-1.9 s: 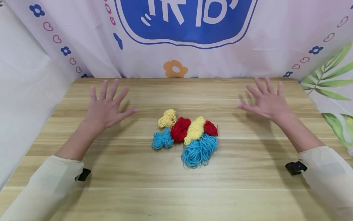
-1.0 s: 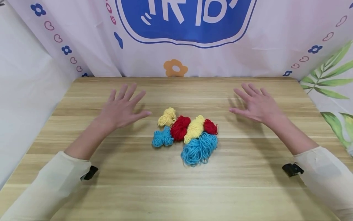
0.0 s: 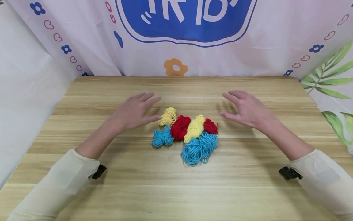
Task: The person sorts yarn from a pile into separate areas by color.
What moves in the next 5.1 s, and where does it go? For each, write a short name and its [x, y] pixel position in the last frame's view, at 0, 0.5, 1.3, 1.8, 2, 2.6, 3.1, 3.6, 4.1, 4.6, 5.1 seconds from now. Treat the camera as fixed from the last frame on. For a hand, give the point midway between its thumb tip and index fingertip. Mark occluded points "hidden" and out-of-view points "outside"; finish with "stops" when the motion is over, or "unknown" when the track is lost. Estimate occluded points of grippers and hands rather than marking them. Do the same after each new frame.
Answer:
small yellow yarn bundle: [168, 117] [168, 117] [168, 117] [168, 117] [169, 116] [164, 112] [160, 110] [154, 107] [145, 104] [131, 105] [124, 105]
left hand: [156, 107] [161, 109] [164, 113] [167, 115] [167, 116] [160, 112] [153, 108] [146, 104] [137, 102] [124, 102] [115, 102]
right hand: [217, 104] [212, 107] [203, 111] [198, 115] [197, 116] [193, 118] stops

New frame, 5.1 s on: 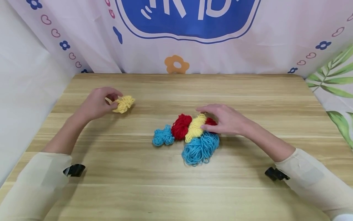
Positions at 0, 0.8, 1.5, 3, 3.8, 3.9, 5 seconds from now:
small yellow yarn bundle: [124, 104] [114, 109] [116, 112] stops
large yellow yarn bundle: [196, 127] [196, 127] [196, 130] [197, 125] [192, 117] [192, 117] [185, 113]
left hand: [115, 100] [106, 106] [109, 110] [109, 111] [109, 109] stops
right hand: [194, 119] [195, 123] [198, 125] [199, 115] [197, 109] [196, 109] [190, 104]

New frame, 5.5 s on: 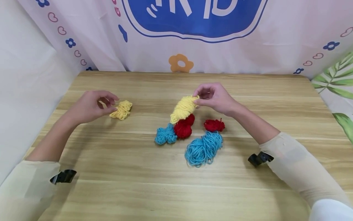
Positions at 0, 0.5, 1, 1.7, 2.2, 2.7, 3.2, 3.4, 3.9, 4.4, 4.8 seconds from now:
large yellow yarn bundle: [184, 109] [178, 107] [173, 105] [166, 104] [159, 104] [156, 103] [154, 103] [152, 103] [150, 102] [147, 104] [145, 104]
left hand: [113, 106] [113, 105] [117, 108] [116, 110] [118, 112] [119, 113] [120, 115] [122, 116] [123, 119] [128, 121] [127, 122]
right hand: [189, 101] [184, 100] [178, 100] [171, 100] [165, 100] [161, 99] [157, 98] [156, 98] [154, 98] [151, 99] [149, 99]

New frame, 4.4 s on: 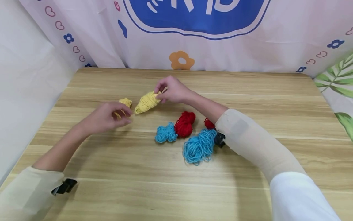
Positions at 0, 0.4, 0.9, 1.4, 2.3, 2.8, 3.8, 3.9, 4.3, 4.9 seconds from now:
large yellow yarn bundle: [147, 102] [145, 102] [142, 104] stops
left hand: [127, 119] [127, 121] [126, 122] [126, 123] [127, 123] [128, 123] [129, 124] [129, 124] [133, 124] [144, 122]
right hand: [151, 97] [149, 97] [146, 98] [146, 97] [143, 96] [145, 98] [141, 99] [141, 98] [147, 95] [158, 93]

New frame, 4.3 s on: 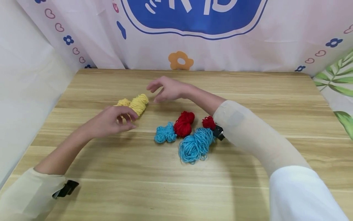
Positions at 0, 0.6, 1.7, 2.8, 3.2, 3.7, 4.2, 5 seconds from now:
left hand: [132, 124] [143, 122] [158, 125] [173, 122] stops
right hand: [146, 96] [157, 93] [178, 96] [192, 102] [197, 104] [201, 110] [204, 119] [205, 123]

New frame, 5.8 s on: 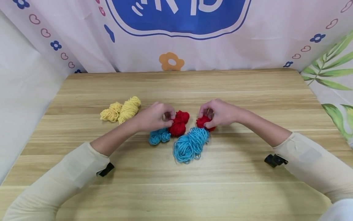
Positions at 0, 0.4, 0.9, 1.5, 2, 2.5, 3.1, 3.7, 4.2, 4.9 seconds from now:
large red yarn bundle: [179, 123] [179, 122] [178, 119] [179, 113] [180, 109] [181, 105] [181, 97] [181, 93] [179, 91] [178, 91]
left hand: [168, 121] [168, 119] [169, 115] [170, 110] [171, 105] [171, 101] [172, 93] [172, 89] [170, 88] [169, 89]

